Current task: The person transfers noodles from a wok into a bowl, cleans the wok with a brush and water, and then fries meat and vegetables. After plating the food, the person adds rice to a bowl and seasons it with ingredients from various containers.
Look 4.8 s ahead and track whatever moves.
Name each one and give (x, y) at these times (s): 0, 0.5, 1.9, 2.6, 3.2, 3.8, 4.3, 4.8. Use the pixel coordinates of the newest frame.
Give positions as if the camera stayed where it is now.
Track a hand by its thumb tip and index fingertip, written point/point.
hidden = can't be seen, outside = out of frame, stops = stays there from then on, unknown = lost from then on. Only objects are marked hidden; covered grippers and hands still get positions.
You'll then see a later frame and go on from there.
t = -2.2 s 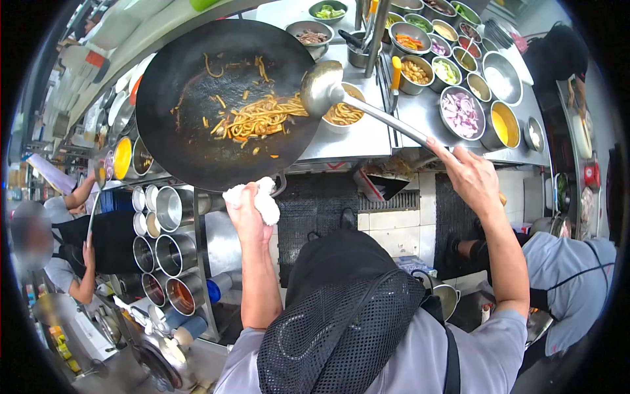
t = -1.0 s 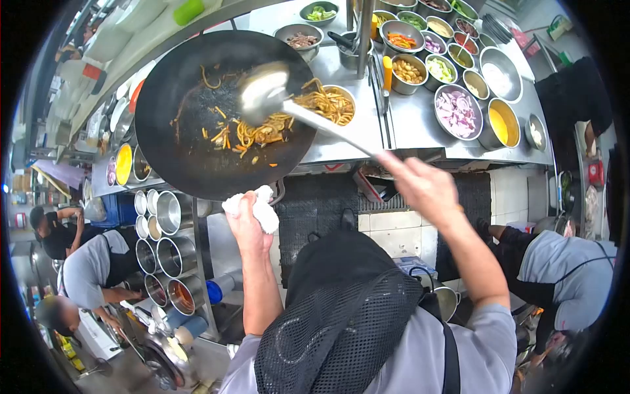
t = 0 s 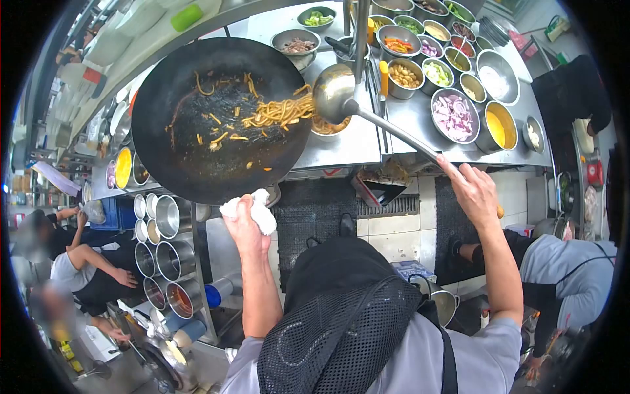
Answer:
black wok: (222, 120) (225, 125) (217, 125) (217, 132) (222, 128) (217, 127) (218, 126) (218, 134)
long steel ladle with wooden grip: (389, 128) (312, 120) (364, 127) (307, 88) (311, 126) (356, 115) (370, 116) (349, 108)
white cloth: (258, 212) (256, 222) (260, 217) (257, 224) (253, 223) (253, 222) (251, 222) (248, 234)
stir-fried noodles: (285, 112) (302, 113) (332, 115) stops
left hand: (246, 195)/(245, 195) (246, 204)/(246, 204) (247, 201)/(250, 200) (242, 210)/(245, 210) (239, 207)/(243, 206) (238, 206)/(241, 205) (237, 206)/(237, 207) (235, 216)/(237, 217)
right hand: (460, 177)/(441, 151) (375, 154)/(356, 132) (439, 167)/(417, 144) (385, 100)/(355, 80) (398, 161)/(376, 140) (427, 158)/(403, 137) (447, 154)/(420, 133) (424, 151)/(403, 129)

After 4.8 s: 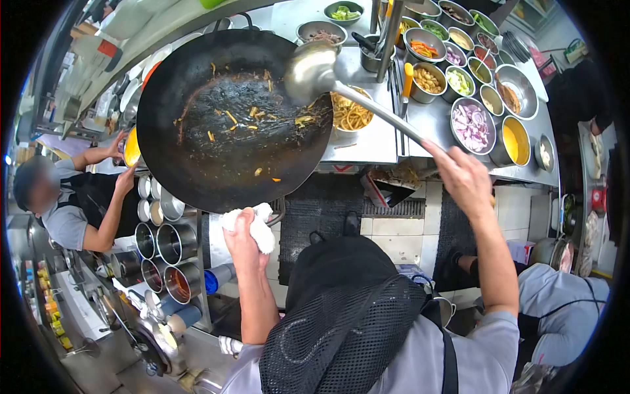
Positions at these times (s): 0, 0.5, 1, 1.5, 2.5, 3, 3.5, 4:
black wok: (234, 120) (231, 141) (255, 320) outside outside stops
long steel ladle with wooden grip: (374, 108) (377, 122) (251, 303) outside outside (196, 393) outside (197, 385)
white cloth: (257, 227) (244, 249) (269, 392) (304, 386) (335, 364) stops
left hand: (245, 207)/(248, 208) (233, 231)/(234, 232) (257, 383)/(265, 379) (301, 391)/(302, 389) (332, 363)/(343, 367) outside outside (362, 369)/(372, 375)
right hand: (444, 161)/(427, 136) (448, 182)/(437, 162) (300, 262)/(270, 268) (227, 393)/(219, 392) outside (195, 390)/(196, 388) outside (196, 379)/(197, 379)

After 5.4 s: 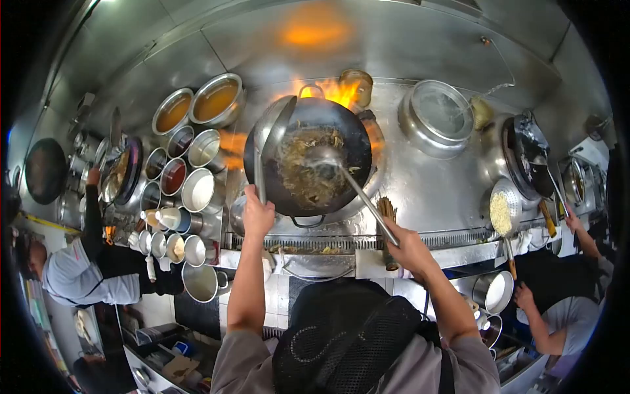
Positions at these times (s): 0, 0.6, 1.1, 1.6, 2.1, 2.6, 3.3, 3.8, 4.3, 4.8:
long steel ladle with wooden grip: (354, 187) (458, 138) (453, 153) (345, 183) (263, 209) (242, 205) (233, 191) (250, 196) (273, 200) (279, 199)
perforated steel skimmer: (275, 128) (210, 213) (243, 219) stops
bamboo wok brush: (388, 225) (388, 225) (388, 225) (388, 225) (384, 227) (368, 158) (314, 163) (319, 154) (292, 185) (347, 134)
left hand: (266, 200)/(254, 184) (234, 280)/(225, 275) (248, 277)/(242, 265) (327, 224)/(320, 211) (269, 242)/(257, 226) (226, 233)/(221, 228) (232, 227)/(229, 226) (238, 240)/(236, 234) (255, 241)/(270, 243) (269, 247)/(257, 230)
right hand: (391, 240)/(384, 213) (451, 167)/(462, 151) (462, 162)/(463, 168) (372, 200)/(366, 200) (382, 253)/(391, 229) (360, 188)/(371, 177) (314, 178)/(320, 159) (331, 161)/(333, 139) (316, 199)/(305, 174) (354, 151)/(362, 130)

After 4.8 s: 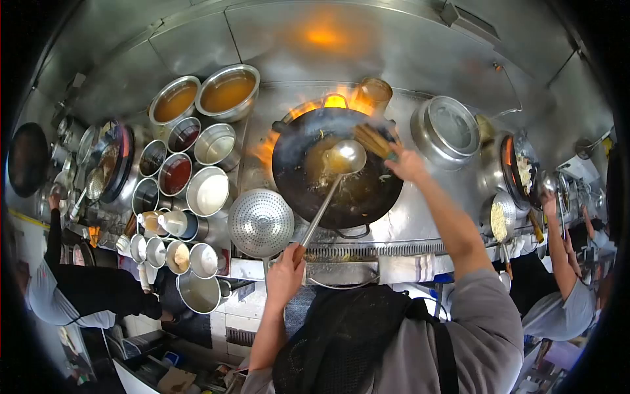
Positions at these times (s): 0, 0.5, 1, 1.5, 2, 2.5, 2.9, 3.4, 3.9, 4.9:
long steel ladle with wooden grip: (323, 207) (347, 187) (386, 183) (453, 245) (432, 259) (409, 216) stops
white cloth: (284, 272) (284, 272) (284, 272) (284, 272) (284, 272) (279, 271) (287, 269) (332, 251) (341, 237) (339, 235)
bamboo wok brush: (376, 143) (429, 145) hidden (521, 158) (461, 177) (326, 175) (364, 153) (379, 165) (373, 187) (307, 178)
left hand: (304, 257)/(292, 240) (303, 259)/(296, 241) (319, 281)/(317, 261) (363, 293)/(359, 268) (401, 298)/(398, 280) (288, 287)/(265, 277) (290, 269)/(285, 261) (311, 236)/(329, 237) (339, 230)/(335, 226) (341, 226)/(336, 227)
right hand: (386, 161)/(393, 140) (448, 157)/(445, 127) unknown

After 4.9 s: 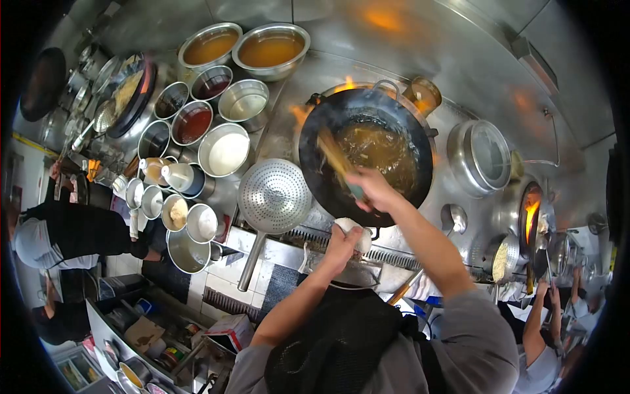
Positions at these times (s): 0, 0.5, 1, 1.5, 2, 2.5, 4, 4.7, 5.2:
bamboo wok brush: (340, 165) (348, 127) (345, 136) (393, 141) (412, 160) (370, 198) (378, 209) (398, 208) (355, 164)
right hand: (348, 174)/(345, 174) (345, 122)/(341, 129) (347, 131)/(342, 139) (402, 156)/(408, 144) (421, 178)/(425, 163) (391, 214)/(390, 200) (403, 224)/(400, 212) (413, 226)/(413, 210) (362, 185)/(368, 174)

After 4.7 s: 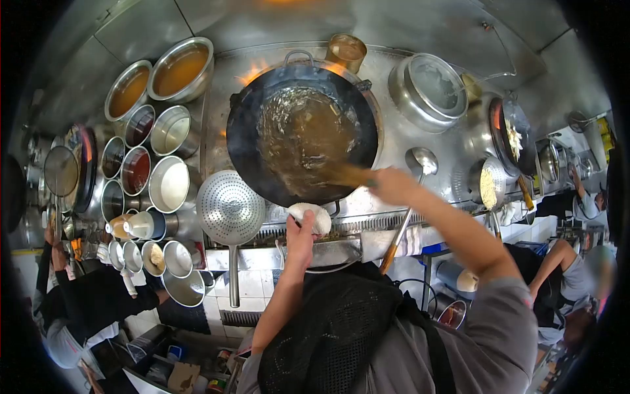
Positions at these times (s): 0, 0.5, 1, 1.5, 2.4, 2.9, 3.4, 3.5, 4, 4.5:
bamboo wok brush: (348, 175) (286, 149) (377, 103) (316, 115) (288, 176) (271, 148) (312, 112) (285, 123) (332, 111) (318, 186)
right hand: (369, 189)/(365, 171) (300, 167)/(305, 153) (397, 128)/(399, 105) (330, 132)/(333, 116) (312, 184)/(309, 167) (279, 162)/(285, 148) (328, 125)/(330, 109) (300, 141)/(306, 124) (352, 125)/(349, 106) (350, 188)/(340, 172)

